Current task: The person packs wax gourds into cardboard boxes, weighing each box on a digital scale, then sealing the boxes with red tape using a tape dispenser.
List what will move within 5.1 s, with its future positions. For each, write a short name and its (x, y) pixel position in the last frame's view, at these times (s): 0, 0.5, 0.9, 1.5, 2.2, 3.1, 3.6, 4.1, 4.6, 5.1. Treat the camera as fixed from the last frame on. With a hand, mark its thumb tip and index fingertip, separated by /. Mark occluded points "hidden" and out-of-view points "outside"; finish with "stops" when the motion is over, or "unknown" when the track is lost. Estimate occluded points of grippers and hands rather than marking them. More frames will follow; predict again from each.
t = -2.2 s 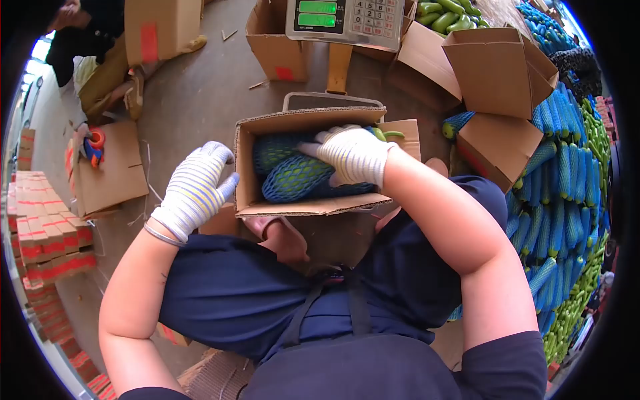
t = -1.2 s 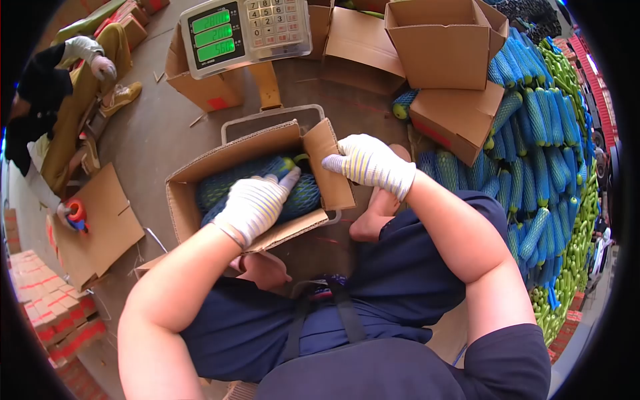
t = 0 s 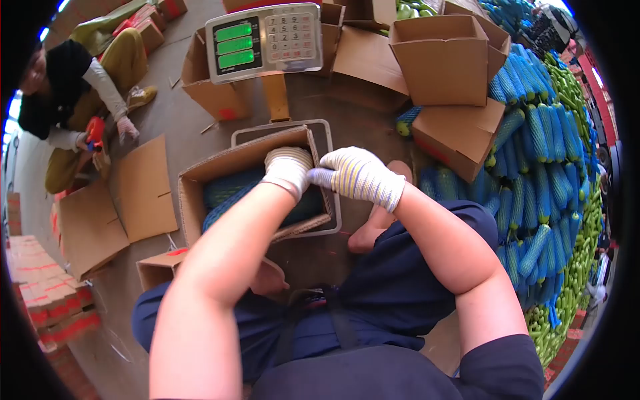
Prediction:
cardboard box with red tape: (255, 188) (255, 201) (251, 210) (249, 199) (180, 193) (111, 248) stops
open cardboard box: (160, 269) (160, 269) (160, 269) (160, 269) (160, 269) (175, 309) (225, 163) (289, 152) (298, 155) (298, 155)
left hand: (304, 169)/(299, 166) (198, 242)/(188, 242) (243, 248)/(223, 236) (226, 236)/(221, 215) (136, 208)/(134, 213) (203, 318)/(194, 312) (214, 227)/(226, 209) (281, 210)/(293, 194) (301, 205)/(314, 170) (298, 172)/(315, 148)
right hand: (311, 174)/(326, 174) (291, 199)/(304, 192) (277, 210)/(290, 200) (290, 194)/(301, 181) (211, 191)/(220, 179) (307, 211)/(295, 189) (357, 188)/(347, 157) (396, 202)/(387, 171) (466, 250)/(478, 236) (458, 284)/(477, 276)

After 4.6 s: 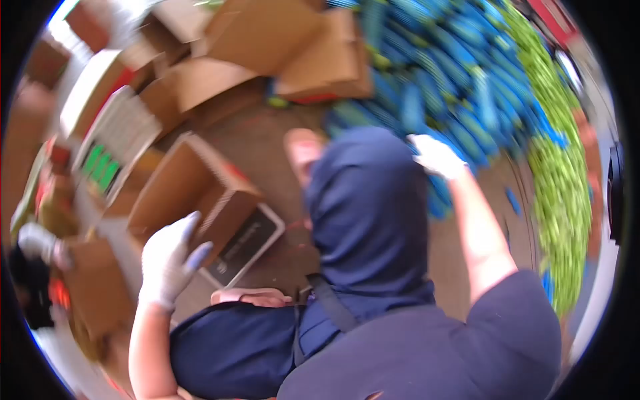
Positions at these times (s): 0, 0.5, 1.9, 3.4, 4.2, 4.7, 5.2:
open cardboard box: (195, 200) (195, 200) (195, 200) (195, 200) (195, 200) (200, 216) (206, 211)
wax gourd in blue net: hidden (436, 166) (479, 109) (221, 218) stops
wax gourd in blue net: hidden (409, 197) hidden hidden (409, 181) (152, 145) (190, 165)
left hand: (204, 247)/(193, 215) (181, 228)/(179, 200) (208, 257)/(191, 229) (216, 251)/(205, 228) (210, 253)/(197, 227) (228, 273)/(207, 247) (227, 276)/(200, 248)
right hand: (407, 158)/(412, 136) (432, 188)/(445, 169) (504, 131)/(458, 90) (339, 101)/(336, 84) (416, 178)/(403, 178) (158, 218)/(137, 168) (160, 217)/(147, 182)

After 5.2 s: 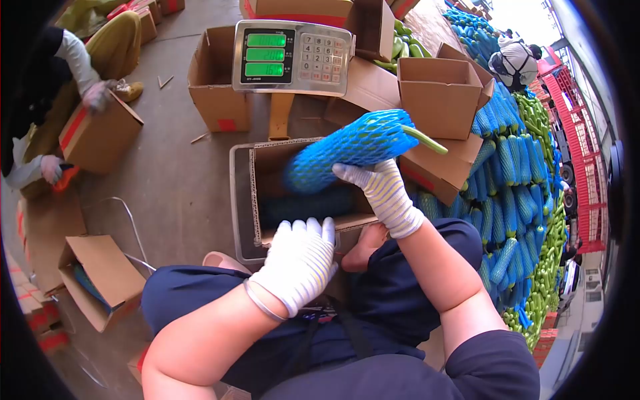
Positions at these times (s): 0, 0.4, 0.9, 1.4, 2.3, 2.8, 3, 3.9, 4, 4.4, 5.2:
wax gourd in blue net: (352, 150) (314, 173) (298, 178) stops
wax gourd in blue net: hidden hidden hidden (401, 269) (503, 152) (315, 187) (315, 184) (321, 205) (319, 204) (309, 199) (310, 211)
left hand: (330, 264)/(323, 223) (342, 270)/(335, 235) (347, 257)/(340, 230) (346, 223)/(348, 194) (270, 171)/(250, 124) (256, 193)/(246, 170) (250, 193)/(242, 166) (258, 190)/(245, 163) (259, 190)/(246, 164) (258, 186)/(247, 164) (260, 182)/(250, 157)
right hand: (335, 171)/(346, 133) (336, 197)/(333, 176) (479, 187)/(473, 179) (384, 287)/(401, 276) (567, 169)/(542, 112) (315, 210)/(287, 181) (312, 207)/(288, 190) (342, 200)/(330, 177) (369, 207)/(362, 188) (358, 186)/(352, 180) (310, 228)/(296, 193)

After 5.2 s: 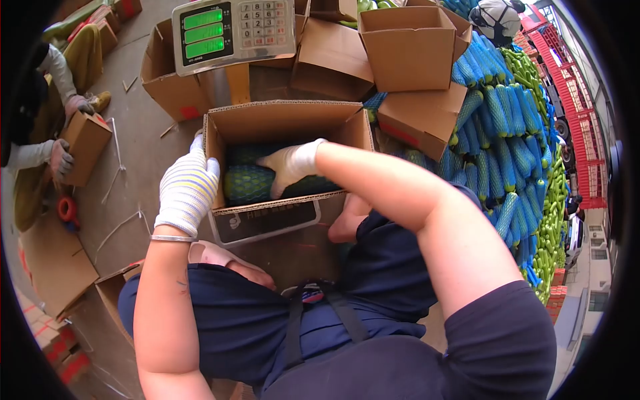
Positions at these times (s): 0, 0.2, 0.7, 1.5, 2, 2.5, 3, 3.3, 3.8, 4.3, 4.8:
wax gourd in blue net: (414, 247) (414, 247) (414, 247) (414, 247) (410, 250) (464, 223) (457, 63) (273, 136) (278, 148) (297, 143) (287, 150)
left hand: (211, 160)/(200, 137) (208, 159)/(198, 139) (183, 143)/(169, 123) (172, 132)/(161, 109) (174, 127)/(166, 102) (171, 124)/(166, 99) (221, 143)/(198, 106) (211, 160)/(203, 136) (211, 163)/(202, 137) (210, 159)/(200, 135) (199, 138)/(188, 112)
right hand: (277, 201)/(261, 166) (283, 188)/(263, 157) (428, 196)/(440, 187) (422, 214)/(427, 211) (384, 254)/(399, 244) (474, 228)/(453, 211) (442, 131)/(454, 54) (281, 159)/(266, 120) (274, 144)/(275, 127) (237, 152)/(236, 150) (454, 203)/(454, 200)

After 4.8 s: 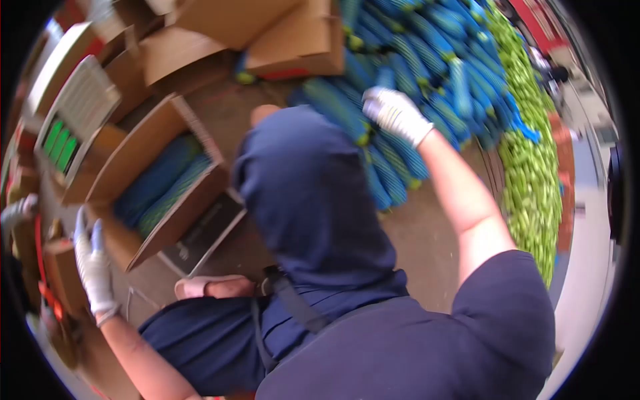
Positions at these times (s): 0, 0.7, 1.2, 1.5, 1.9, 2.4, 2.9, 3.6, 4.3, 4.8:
wax gourd in blue net: (375, 187) (352, 178) (336, 53) (104, 186) (143, 193) (132, 195) (136, 196) (152, 189) (371, 189) (353, 196)
left hand: (95, 225)/(81, 210) (82, 235)/(68, 213) (96, 218)/(74, 200) (87, 226)/(70, 211) (91, 217)/(77, 203) (86, 222)/(70, 205) (94, 217)/(74, 202) (141, 212)/(120, 168) (107, 200)/(98, 173) (114, 188)/(105, 160)
right hand: (368, 109)/(368, 104) (357, 206)/(365, 197) (392, 115)/(368, 82) (168, 153)/(150, 129) (187, 183)/(160, 160) (137, 144)/(138, 126) (173, 184)/(158, 160) (181, 180)/(168, 167) (383, 214)/(383, 199) (385, 189)/(395, 182)

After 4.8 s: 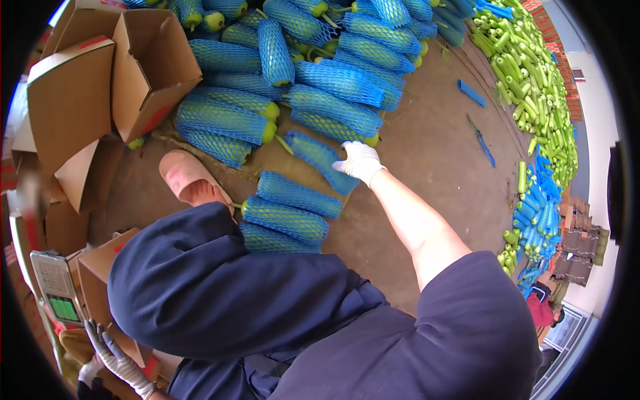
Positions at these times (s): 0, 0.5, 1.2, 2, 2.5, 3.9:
open cardboard box: (105, 290) (105, 290) (105, 290) (105, 290) (105, 290) (121, 300)
wax gourd in blue net: (322, 162) (325, 191) (303, 173) (313, 176) hidden hidden
wax gourd in blue net: (340, 83) (340, 83) (340, 83) (357, 106) (38, 201) (132, 270)
left hand: (102, 334)/(86, 321) (105, 347)/(91, 336) (115, 352)/(101, 341) (113, 358)/(100, 345) (100, 355)/(87, 343) (119, 334)/(125, 336)
right hand: (331, 169)/(344, 150) (334, 199)/(328, 187) (314, 193)/(315, 162) (368, 99)/(356, 105) unknown

